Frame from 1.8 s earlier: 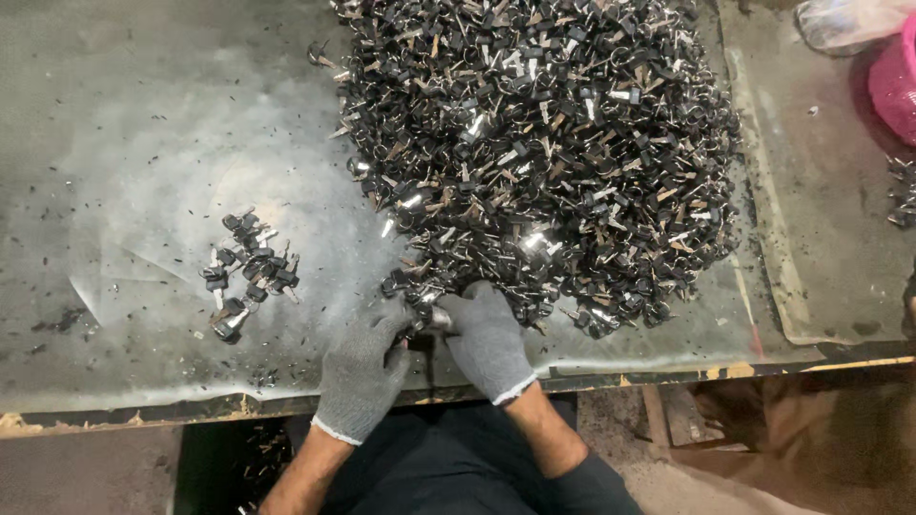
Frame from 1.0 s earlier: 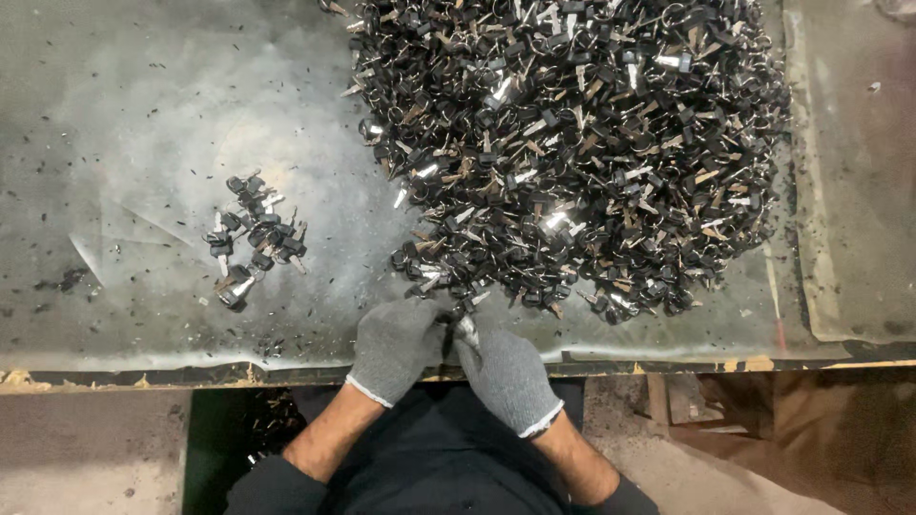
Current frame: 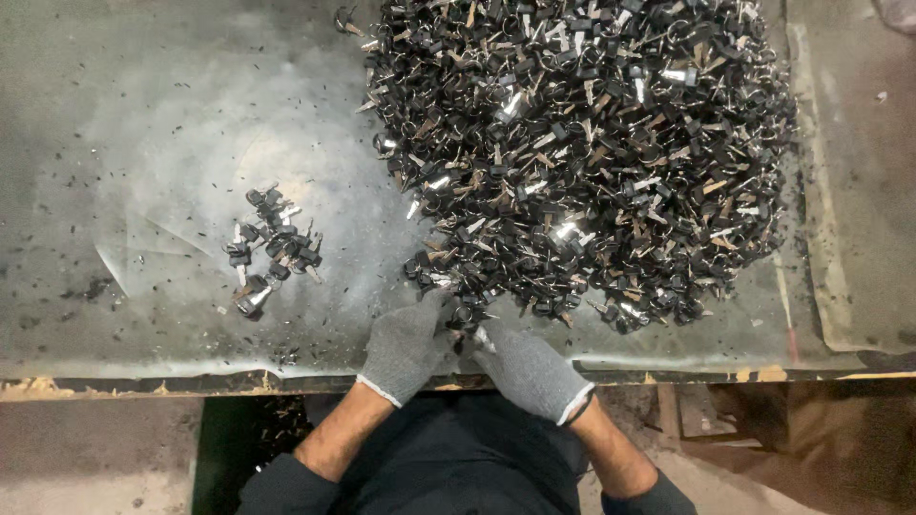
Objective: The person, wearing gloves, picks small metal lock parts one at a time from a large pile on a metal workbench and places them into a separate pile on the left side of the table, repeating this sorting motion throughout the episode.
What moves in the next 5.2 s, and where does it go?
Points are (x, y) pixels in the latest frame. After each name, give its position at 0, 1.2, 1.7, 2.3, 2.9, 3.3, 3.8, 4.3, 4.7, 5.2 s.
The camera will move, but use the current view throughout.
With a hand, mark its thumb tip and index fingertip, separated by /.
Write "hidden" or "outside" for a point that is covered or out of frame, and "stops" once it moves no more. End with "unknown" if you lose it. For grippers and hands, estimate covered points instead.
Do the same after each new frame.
small silver metal tool: (484, 339) (478, 333) (464, 343) (469, 351) (481, 343) (475, 372) (485, 343) (480, 337) stops
bunch of black-headed keys: (464, 323) (468, 316) (469, 321) (466, 329) (476, 324) (475, 348) (476, 322) stops
left hand: (451, 333)/(450, 302) (446, 338)/(452, 312) (440, 342)/(455, 309) (448, 350)/(440, 348) (453, 352)/(448, 346) (468, 345)/(490, 318) (457, 341)/(458, 318) (455, 344)/(454, 333) (458, 343)/(459, 331) (456, 344)/(461, 328)
right hand: (478, 348)/(485, 334) (473, 349)/(490, 339) (487, 355)/(486, 342) (483, 362)/(491, 352) (484, 357)/(494, 346) (477, 387)/(491, 373) (480, 356)/(494, 339) (481, 352)/(495, 340) (483, 352)/(495, 334) (488, 348)/(495, 325)

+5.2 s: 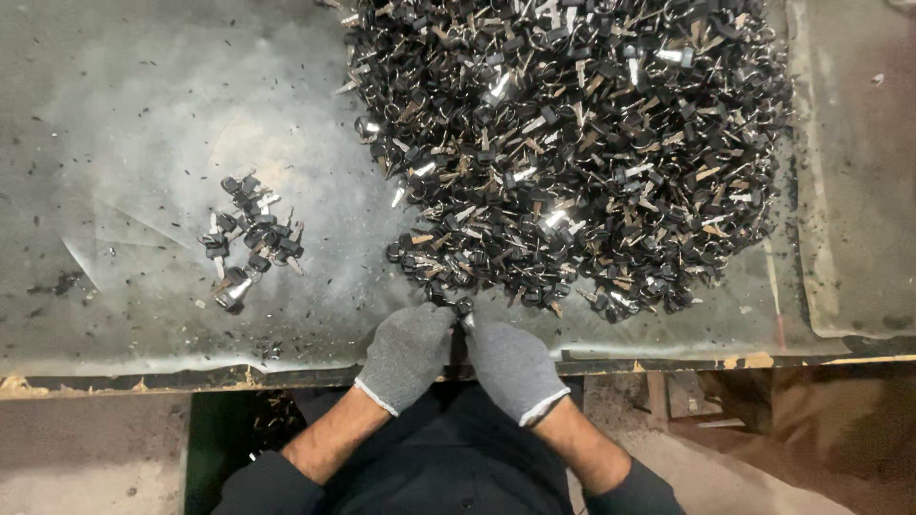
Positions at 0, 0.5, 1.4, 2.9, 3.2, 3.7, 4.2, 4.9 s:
bunch of black-headed keys: (461, 308) (452, 308) (458, 319) (260, 291) stops
left hand: (445, 333)/(450, 316) (437, 327)/(438, 292) (442, 339)/(452, 312) (436, 327)/(438, 293) (433, 322)/(439, 298) (437, 327)/(439, 292) (440, 330)/(441, 320) (435, 332)/(437, 307)
right hand: (477, 337)/(485, 313) (466, 327)/(471, 306) (469, 342)/(483, 336) (455, 339)/(468, 328) (468, 341)/(468, 309) (466, 336)/(477, 323) (467, 336)/(473, 321) (462, 327)/(468, 306)

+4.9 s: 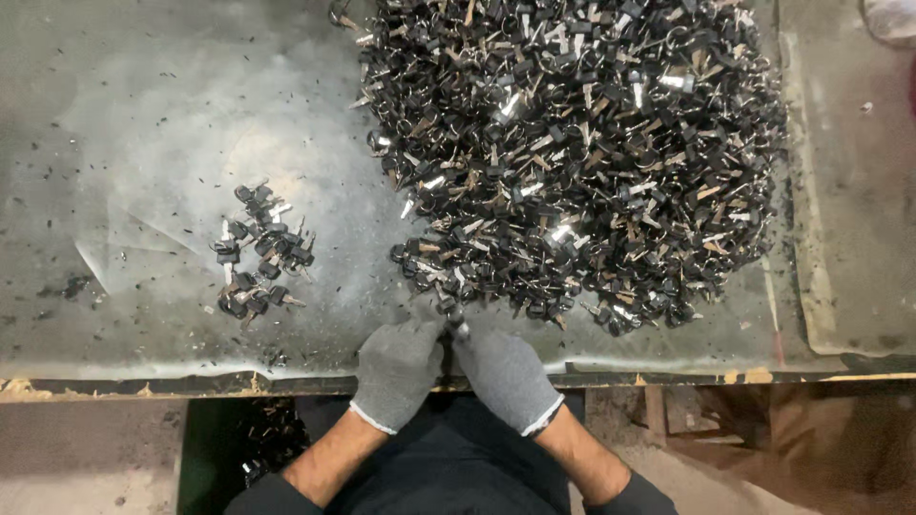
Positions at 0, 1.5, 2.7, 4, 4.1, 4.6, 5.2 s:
small silver metal tool: (462, 329) (470, 339) (454, 323) (456, 346) (452, 345) (467, 338) (455, 370)
bunch of black-headed keys: (451, 312) (454, 319) (456, 309) (447, 333) (448, 328) (391, 317) (258, 297)
left hand: (438, 343)/(441, 318) (437, 336)/(440, 309) (432, 332)/(440, 307) (433, 345)/(428, 342) (434, 348)/(431, 346) (403, 323)/(387, 328) (443, 336)/(448, 313)
right hand: (465, 338)/(471, 318) (471, 347)/(486, 338) (468, 345)/(469, 328) (476, 360)/(475, 333) (466, 358)/(472, 343) (458, 349)/(464, 311) (459, 374)/(466, 357)

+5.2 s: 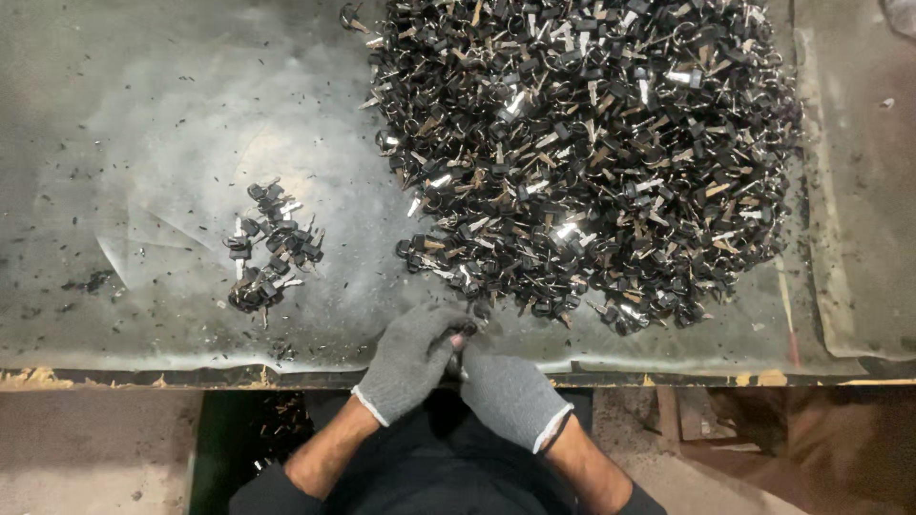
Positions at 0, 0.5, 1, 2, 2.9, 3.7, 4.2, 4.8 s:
small silver metal tool: (462, 369) (458, 329) (464, 323) (458, 341) (481, 334) (457, 321) (459, 323) (458, 329)
bunch of black-headed keys: (471, 318) (461, 311) stops
left hand: (450, 334)/(455, 311) (439, 332)/(447, 299) (441, 336)/(450, 314) (439, 348)/(436, 345) (439, 332)/(439, 305) (442, 325)/(447, 296) (436, 328)/(446, 305) (435, 330)/(454, 299)
right hand: (466, 373)/(473, 356) (468, 342)/(480, 336) (473, 338)/(483, 328) (468, 351)/(480, 330) (479, 345)/(492, 330) (467, 344)/(473, 317) (471, 336)/(478, 315) (460, 347)/(463, 339)

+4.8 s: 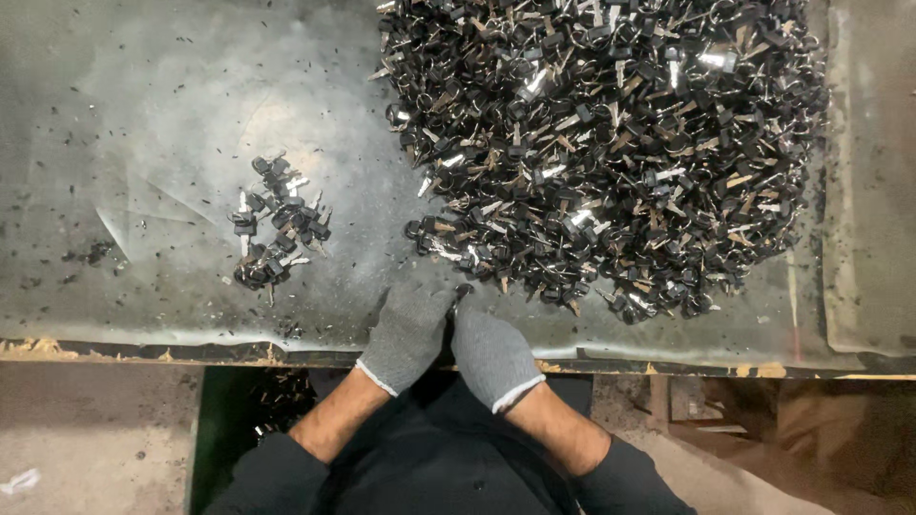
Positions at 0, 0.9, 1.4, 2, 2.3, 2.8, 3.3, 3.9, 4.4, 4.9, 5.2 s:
small silver metal tool: (462, 310) (460, 318) (476, 311) (466, 312) (468, 317) (480, 343) (454, 363) (473, 313) (469, 308) (490, 299) (469, 308)
bunch of black-headed keys: (461, 293) (457, 299) (458, 302) (355, 269) (296, 249) stops
bunch of black-headed keys: hidden hidden hidden hidden (421, 265) (456, 310) (471, 307) (462, 293) stops
left hand: (439, 311)/(459, 281) (439, 312)/(454, 288) (441, 323)/(447, 297) (397, 267)/(384, 246) (428, 276)/(430, 249) (442, 316)/(440, 286) (455, 323)/(465, 299) (445, 316)/(450, 288) (449, 319)/(456, 303) (444, 313)/(453, 283) (443, 320)/(451, 302)
right hand: (463, 328)/(466, 319) (479, 335)/(483, 316) (472, 326)/(486, 305) (461, 323)/(468, 281) (467, 331)/(475, 292) (474, 354)/(486, 332) (465, 364)/(474, 348) (469, 329)/(476, 304) (474, 323)/(484, 318) (484, 315)/(498, 300) (482, 327)/(488, 306)

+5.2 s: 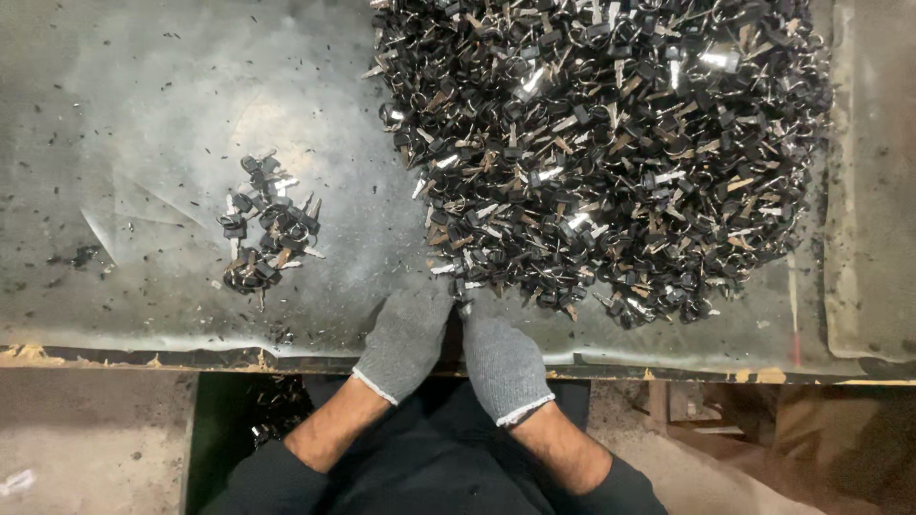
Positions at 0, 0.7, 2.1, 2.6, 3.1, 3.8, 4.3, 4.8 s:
small silver metal tool: (465, 309) (457, 324) (470, 336) (473, 316) (480, 310) (467, 305) (460, 321) (473, 316)
bunch of black-headed keys: (461, 290) (460, 299) (455, 319) (465, 296) (464, 296) (454, 301) (461, 302) (349, 272)
left hand: (439, 322)/(446, 304) (437, 319)/(452, 294) (442, 324)/(447, 305) (443, 317)/(448, 290) (446, 322)/(452, 301) (440, 321)/(451, 287) (442, 330)/(444, 317) (412, 297)/(402, 294)
right hand: (478, 329)/(484, 307) (476, 329)/(480, 300) (465, 353)/(473, 345) (473, 333)/(485, 318) (476, 324)/(484, 310) (456, 324)/(473, 311) (474, 333)/(485, 314) (468, 330)/(474, 300)

